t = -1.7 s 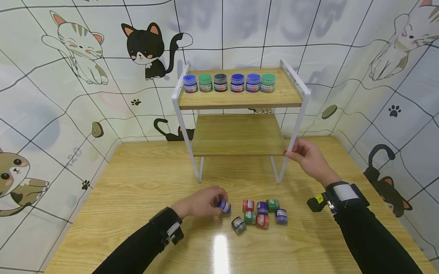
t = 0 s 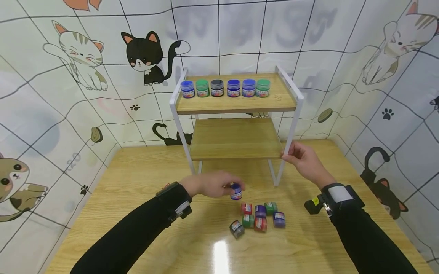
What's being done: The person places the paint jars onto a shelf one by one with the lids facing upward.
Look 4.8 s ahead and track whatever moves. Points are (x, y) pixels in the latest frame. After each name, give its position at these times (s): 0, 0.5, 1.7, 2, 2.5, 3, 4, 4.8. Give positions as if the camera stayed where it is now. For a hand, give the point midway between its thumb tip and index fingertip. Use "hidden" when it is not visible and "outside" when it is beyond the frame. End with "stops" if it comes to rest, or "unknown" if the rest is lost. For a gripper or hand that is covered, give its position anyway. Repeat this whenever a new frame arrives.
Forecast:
dark blue paint jar: (236, 192) (245, 176) (278, 103) (279, 88) stops
left hand: (243, 192) (253, 176) (286, 101) (288, 85) (288, 82) (286, 83) (277, 121) (233, 173)

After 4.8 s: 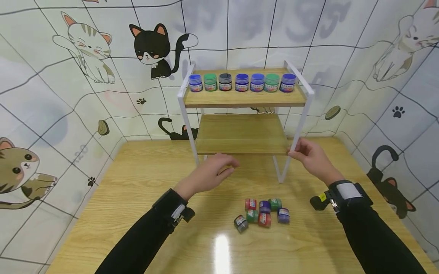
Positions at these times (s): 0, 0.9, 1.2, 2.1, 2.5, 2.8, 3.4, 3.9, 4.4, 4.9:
black paint jar: (241, 223) (241, 223) (241, 223) (241, 223) (237, 217) (232, 211) (231, 208) (230, 198) (225, 183) (219, 158)
left hand: (240, 168) (198, 154) (200, 151) stops
right hand: (294, 153) (295, 164) (284, 184) (242, 229) (236, 224) (231, 213) (232, 211) (230, 201) (224, 185) (218, 159)

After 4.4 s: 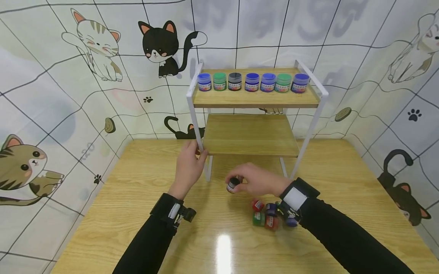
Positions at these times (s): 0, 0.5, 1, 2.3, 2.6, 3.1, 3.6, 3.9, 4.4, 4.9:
black paint jar: (233, 184) (226, 159) (217, 143) (210, 139) stops
right hand: (231, 187) (226, 160) (216, 143) (210, 137) (213, 133) (230, 145) (241, 180) (247, 192) (252, 200) (253, 204)

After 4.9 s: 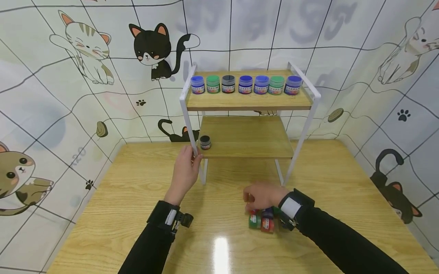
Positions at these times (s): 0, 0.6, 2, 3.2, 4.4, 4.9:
red paint jar: (251, 209) (248, 206) (245, 200) (239, 190) (226, 155) (222, 144)
right hand: (248, 206) (246, 205) (245, 200) (239, 187) (227, 152) (222, 142)

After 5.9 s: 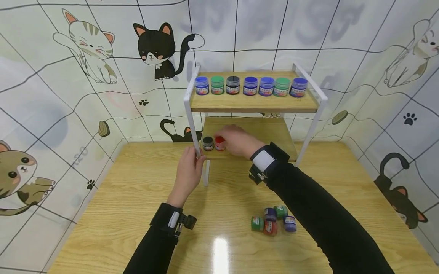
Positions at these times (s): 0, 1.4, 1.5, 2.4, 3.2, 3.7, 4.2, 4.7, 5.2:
green paint jar: (257, 224) (257, 224) (257, 224) (257, 224) (257, 223) (256, 224) (256, 222) (254, 214) (250, 211)
right hand: (219, 140) (239, 141) (240, 143) (252, 197) (256, 221) (258, 226) (258, 225) (254, 218) (249, 214)

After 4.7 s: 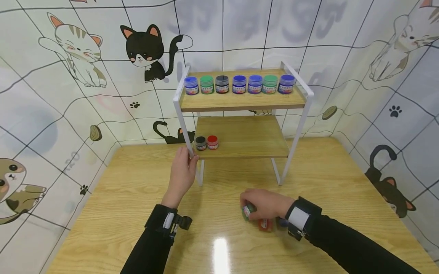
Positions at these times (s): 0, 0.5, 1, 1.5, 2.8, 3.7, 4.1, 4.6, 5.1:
green paint jar: (248, 211) (244, 208) (243, 207) (244, 206) (237, 180) (228, 148) (225, 142) stops
right hand: (249, 215) (244, 212) (242, 210) (244, 206) (236, 181) (228, 148) (224, 142) stops

